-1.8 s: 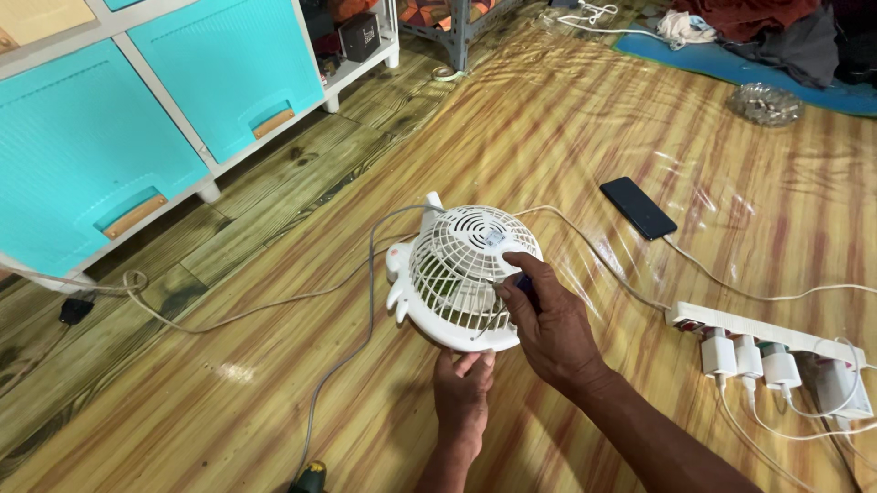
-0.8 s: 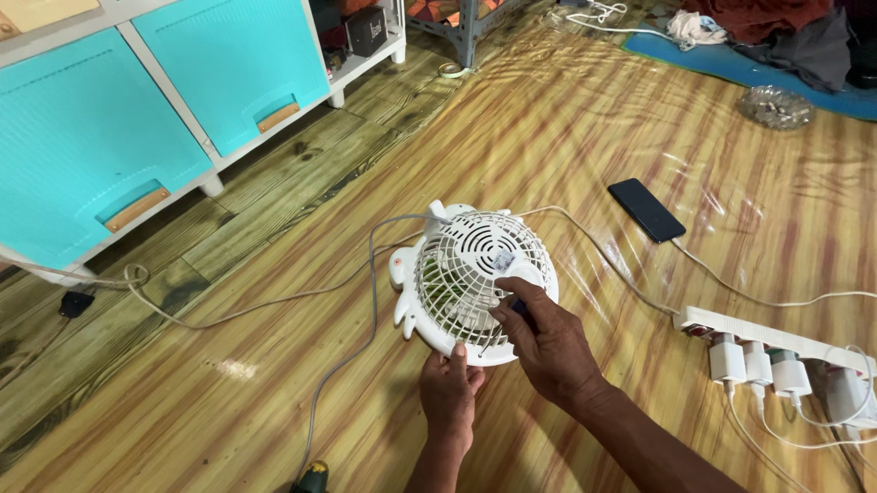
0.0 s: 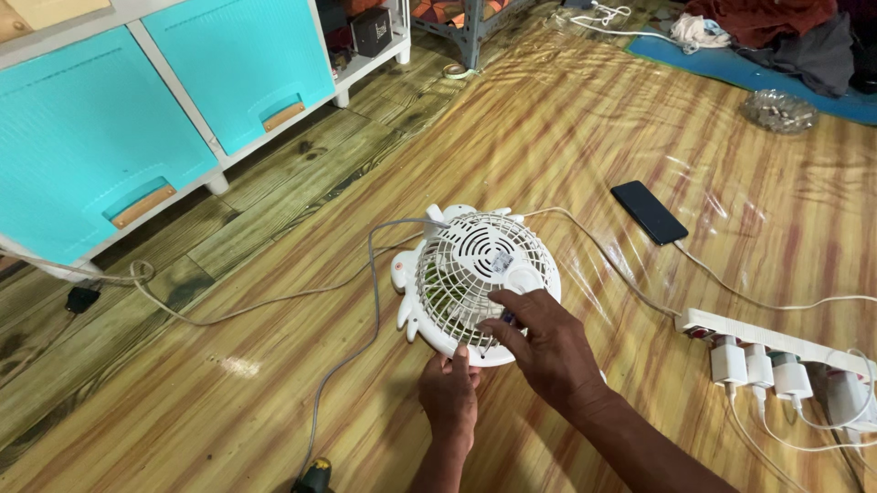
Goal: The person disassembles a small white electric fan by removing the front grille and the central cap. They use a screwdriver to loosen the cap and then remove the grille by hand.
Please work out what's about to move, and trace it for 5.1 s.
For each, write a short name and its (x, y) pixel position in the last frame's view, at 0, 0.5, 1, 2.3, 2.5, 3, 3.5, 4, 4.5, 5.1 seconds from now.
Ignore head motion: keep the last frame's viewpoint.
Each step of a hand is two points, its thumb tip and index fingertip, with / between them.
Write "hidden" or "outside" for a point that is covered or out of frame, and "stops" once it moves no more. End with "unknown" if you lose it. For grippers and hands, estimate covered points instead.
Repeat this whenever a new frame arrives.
left hand: (461, 345)/(461, 348) (461, 347)/(465, 350) (461, 346)/(461, 348) (505, 336)/(504, 302) (509, 345)/(505, 313) (513, 340)/(513, 329) (515, 338)/(509, 317) (516, 338)/(515, 321) (514, 339)/(514, 311) (515, 338)/(516, 320)
right hand: (488, 330)/(492, 295) (494, 336)/(483, 295) (496, 314)/(517, 312) (513, 331)/(500, 310) (519, 337)/(484, 317) (514, 329)/(531, 325) (517, 334)/(499, 321) (524, 331)/(495, 315) (513, 330)/(486, 316) (520, 329)/(489, 316)

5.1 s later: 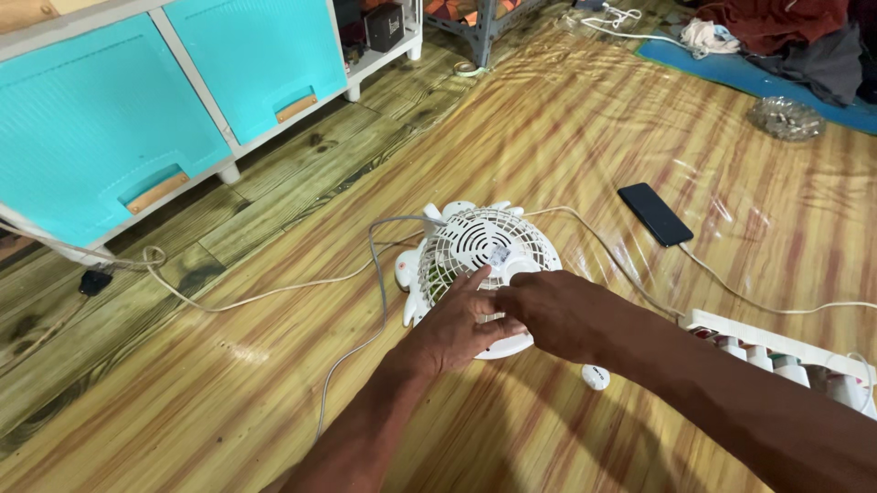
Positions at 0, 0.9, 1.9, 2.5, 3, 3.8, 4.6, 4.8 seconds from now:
blue-handled screwdriver: hidden hidden hidden (507, 305) (497, 322) (494, 327) (507, 309) (511, 318)
left hand: (519, 334)/(521, 317) (515, 335)/(519, 304) (514, 338)/(512, 320) (520, 333)/(508, 317) (512, 336)/(502, 313) (510, 336)/(505, 320) (517, 322)/(513, 309) (525, 338)/(519, 305)
right hand: (526, 324)/(495, 311) (517, 326)/(500, 316) (519, 326)/(499, 319) (519, 327)/(522, 314) (519, 326)/(514, 314) (508, 325)/(508, 312) (523, 308)/(523, 305) (531, 331)/(519, 317)

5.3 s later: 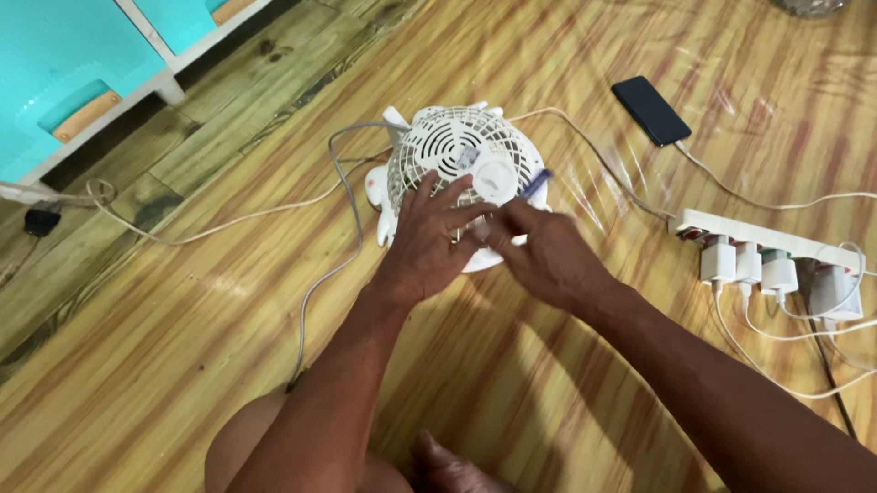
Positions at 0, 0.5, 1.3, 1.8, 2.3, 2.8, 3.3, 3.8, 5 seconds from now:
blue-handled screwdriver: (529, 192) (581, 241) (570, 225) (620, 186) (534, 201) (523, 201) (507, 208) (503, 207) (516, 191)
left hand: (475, 241)/(486, 209) (468, 244)/(482, 207) (467, 236)/(476, 188) (449, 192)/(439, 164) (460, 201)/(448, 168) (461, 201)/(450, 167) (457, 200)/(446, 166) (451, 199)/(430, 163) (410, 206)/(392, 193)
right hand: (479, 235)/(495, 232) (580, 245)/(576, 220) (564, 230)/(579, 231) (641, 182)/(639, 167) (547, 200)/(545, 167) (526, 203)/(522, 172) (515, 209)/(502, 181) (506, 207)/(498, 175) (521, 180)/(515, 159)

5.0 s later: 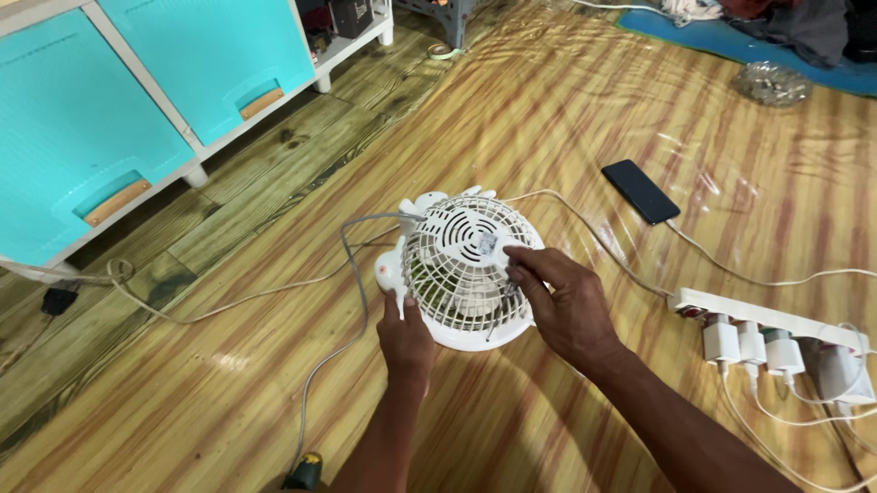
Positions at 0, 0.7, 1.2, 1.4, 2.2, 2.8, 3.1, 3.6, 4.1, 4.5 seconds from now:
blue-handled screwdriver: (508, 286) (498, 296) (503, 293) (499, 296) (524, 282) (544, 270) (556, 263) (556, 259) (525, 290) (505, 298)
left hand: (409, 295)/(392, 281) (429, 292)/(403, 270) (437, 306)/(411, 266) (437, 306)/(413, 269) (435, 276)/(429, 282) (457, 292)/(445, 285) (462, 290)/(449, 290) (472, 301)/(459, 302) (473, 320)/(460, 315) (474, 321)/(463, 319)
right hand: (512, 276)/(505, 257) (496, 297)/(487, 273) (506, 289)/(494, 264) (500, 289)/(491, 267) (521, 280)/(517, 246) (542, 271)/(542, 238) (545, 270)/(548, 244) (544, 270)/(551, 239) (516, 298)/(523, 267) (499, 306)/(504, 279)

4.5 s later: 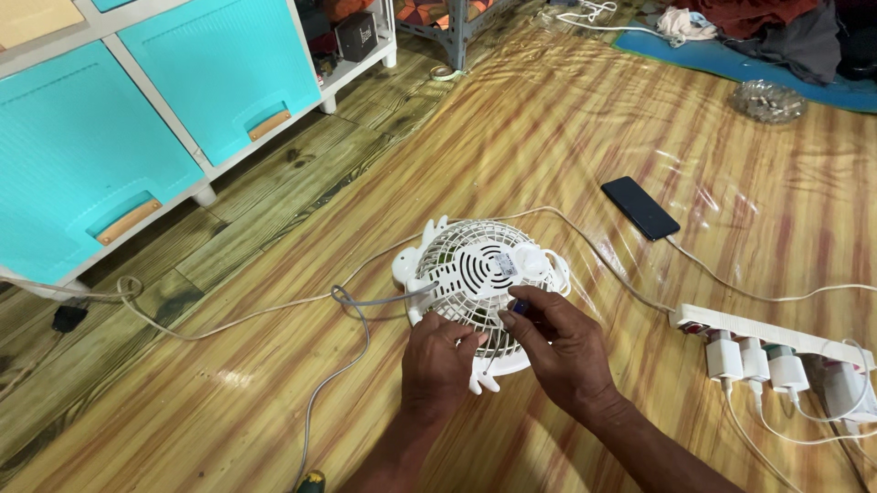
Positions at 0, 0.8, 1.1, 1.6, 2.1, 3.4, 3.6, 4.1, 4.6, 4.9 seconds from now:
blue-handled screwdriver: (514, 315) (505, 331) (496, 333) (492, 336) (519, 313) (504, 329) stops
right hand: (508, 323)/(512, 296) (495, 340)/(504, 313) (497, 339)/(491, 315) (493, 342)/(481, 311) (517, 318)/(512, 299) (492, 335)/(503, 320) (501, 335)/(496, 309) (508, 340)/(495, 307) (504, 331)/(490, 302) (505, 329)/(490, 299)

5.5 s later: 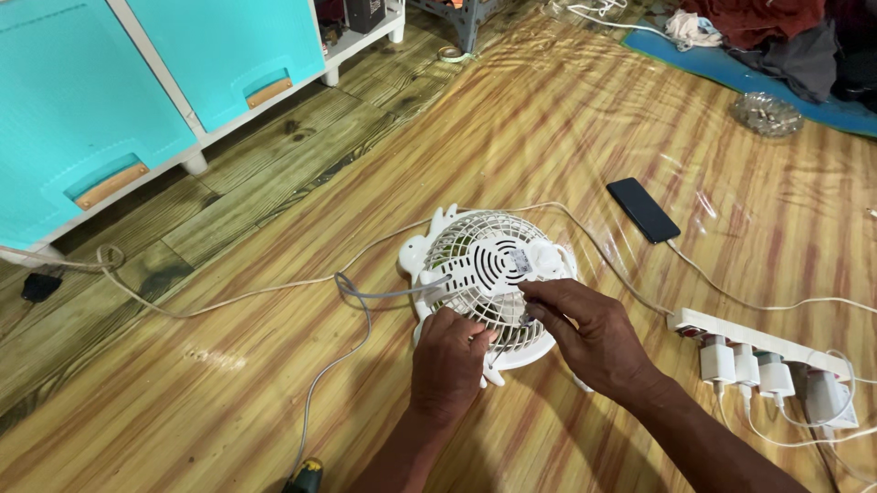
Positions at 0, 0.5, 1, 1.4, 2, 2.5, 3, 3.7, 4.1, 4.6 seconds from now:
blue-handled screwdriver: (525, 318) (519, 326) (511, 354) (496, 358) hidden hidden hidden hidden hidden (514, 337)
left hand: (492, 336)/(480, 334) (492, 338)/(482, 334) (491, 341)/(478, 339) (491, 349)/(479, 345) (492, 360)/(484, 350) (505, 362)/(511, 364) (504, 370)/(514, 319) (519, 364)/(508, 359) (518, 356)/(508, 350) (520, 356)/(506, 353)
right hand: (534, 314)/(523, 289) (524, 326)/(515, 297) (510, 346)/(542, 350) (513, 365)/(515, 364) (527, 361)/(512, 358) (504, 357)/(515, 332) (525, 370)/(517, 360) (507, 342)/(537, 324) (522, 346)/(529, 334) (523, 351)/(527, 320)

